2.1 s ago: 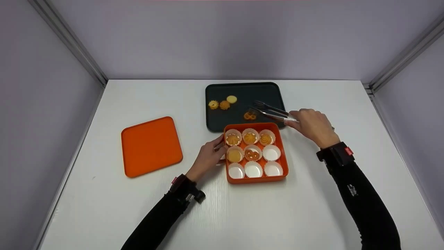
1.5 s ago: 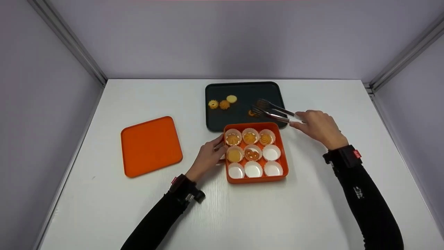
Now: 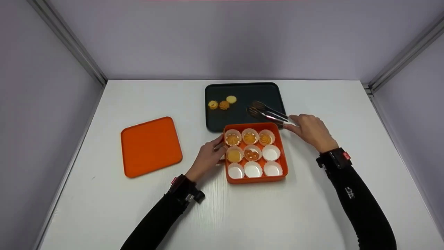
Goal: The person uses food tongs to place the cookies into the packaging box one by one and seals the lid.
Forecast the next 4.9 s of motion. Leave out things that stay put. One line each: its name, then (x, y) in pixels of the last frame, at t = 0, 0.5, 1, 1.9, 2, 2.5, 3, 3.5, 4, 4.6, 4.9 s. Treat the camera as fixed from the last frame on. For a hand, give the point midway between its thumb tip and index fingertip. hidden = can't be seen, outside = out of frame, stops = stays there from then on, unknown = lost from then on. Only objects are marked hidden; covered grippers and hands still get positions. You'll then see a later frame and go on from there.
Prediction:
metal food tongs: (279, 117) (285, 118) (292, 121) (303, 139) (306, 141) (312, 150) (316, 154) (316, 154) (312, 154) (301, 139) (288, 128)
pretzel-shaped cookie: (255, 109) (259, 108) (262, 109) (268, 127) (270, 130) (272, 140) (272, 148) (272, 151) (270, 155) stops
right hand: (286, 123) (293, 124) (303, 128) (315, 147) (316, 150) (321, 156) (321, 157) (318, 157) (313, 157) (309, 144) (296, 133)

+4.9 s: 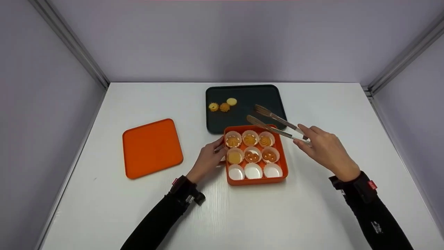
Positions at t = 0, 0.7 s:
metal food tongs: (288, 130) (269, 116)
right hand: (295, 135) (273, 121)

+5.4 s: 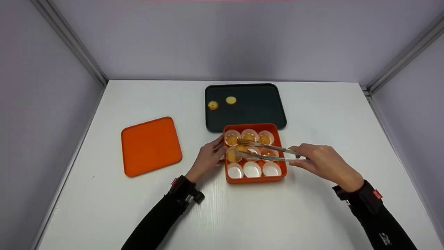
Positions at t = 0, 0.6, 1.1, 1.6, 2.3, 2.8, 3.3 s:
metal food tongs: (282, 154) (279, 165) (276, 166) (276, 167) (276, 147) (273, 121) (263, 111)
round golden-brown cookie: (241, 149) (236, 165) (236, 169) stops
right hand: (289, 159) (284, 168) (282, 169) (280, 170) (283, 153) (278, 129) (267, 119)

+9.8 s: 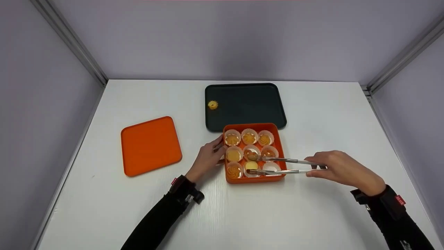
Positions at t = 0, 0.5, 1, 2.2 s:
metal food tongs: (296, 166) (296, 166) (295, 166) (274, 127)
right hand: (304, 171) (303, 170) (303, 170) (280, 136)

